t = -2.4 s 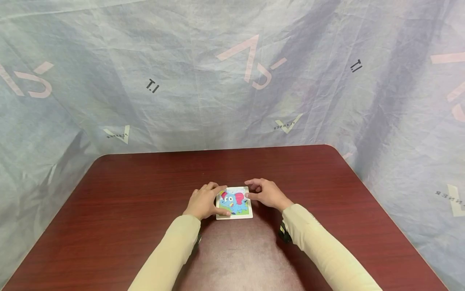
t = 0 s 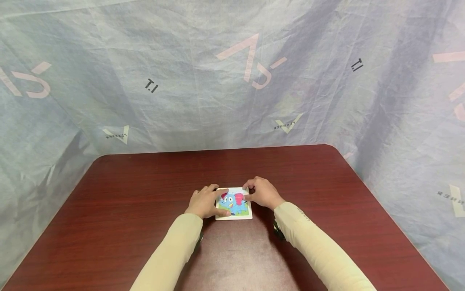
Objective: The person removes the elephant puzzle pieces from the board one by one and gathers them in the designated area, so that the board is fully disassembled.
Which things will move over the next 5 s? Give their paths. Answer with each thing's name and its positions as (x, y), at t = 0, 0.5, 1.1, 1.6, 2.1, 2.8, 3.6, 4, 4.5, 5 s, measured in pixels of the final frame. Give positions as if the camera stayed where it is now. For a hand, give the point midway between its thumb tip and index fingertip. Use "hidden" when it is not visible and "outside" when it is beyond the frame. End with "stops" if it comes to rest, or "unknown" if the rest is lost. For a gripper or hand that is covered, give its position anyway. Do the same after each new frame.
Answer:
white and pink corner puzzle piece: (242, 193) (242, 193) (242, 194) (242, 193) (242, 193) (243, 193) (244, 193) (247, 191) (257, 189) (261, 190)
right hand: (246, 195) (246, 195) (246, 194) (246, 195) (246, 194) (247, 196) (249, 196) (253, 193) (263, 189) (267, 190)

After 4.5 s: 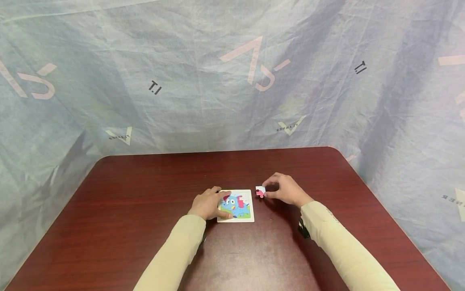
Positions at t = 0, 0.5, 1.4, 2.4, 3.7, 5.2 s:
right hand: (266, 192) (270, 192) (269, 194) (266, 190) (262, 190) (249, 203)

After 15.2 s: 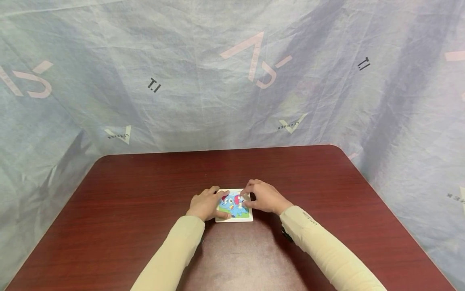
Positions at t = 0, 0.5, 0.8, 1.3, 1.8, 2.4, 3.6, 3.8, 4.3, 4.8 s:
pink and blue edge puzzle piece: (240, 200) (240, 199) (240, 204) (241, 203) (249, 195) (271, 185) (277, 187) stops
right hand: (245, 202) (245, 202) (245, 208) (245, 207) (254, 196) (277, 187) (283, 187) (283, 186) (278, 190) (270, 192)

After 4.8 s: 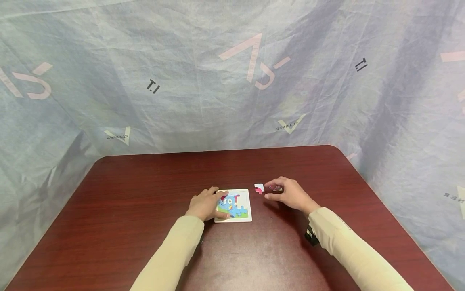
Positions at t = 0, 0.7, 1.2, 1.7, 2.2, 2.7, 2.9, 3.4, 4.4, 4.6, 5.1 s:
blue and green corner puzzle piece: (243, 213) (243, 213) (243, 213) (243, 213) (243, 212) (243, 210) (243, 208) (243, 208) (245, 202) (248, 199) (263, 190)
right hand: (269, 192) (256, 200) (249, 207) (247, 211) (246, 212) (246, 211) (246, 208) (247, 211) (250, 204) (252, 201) (268, 193)

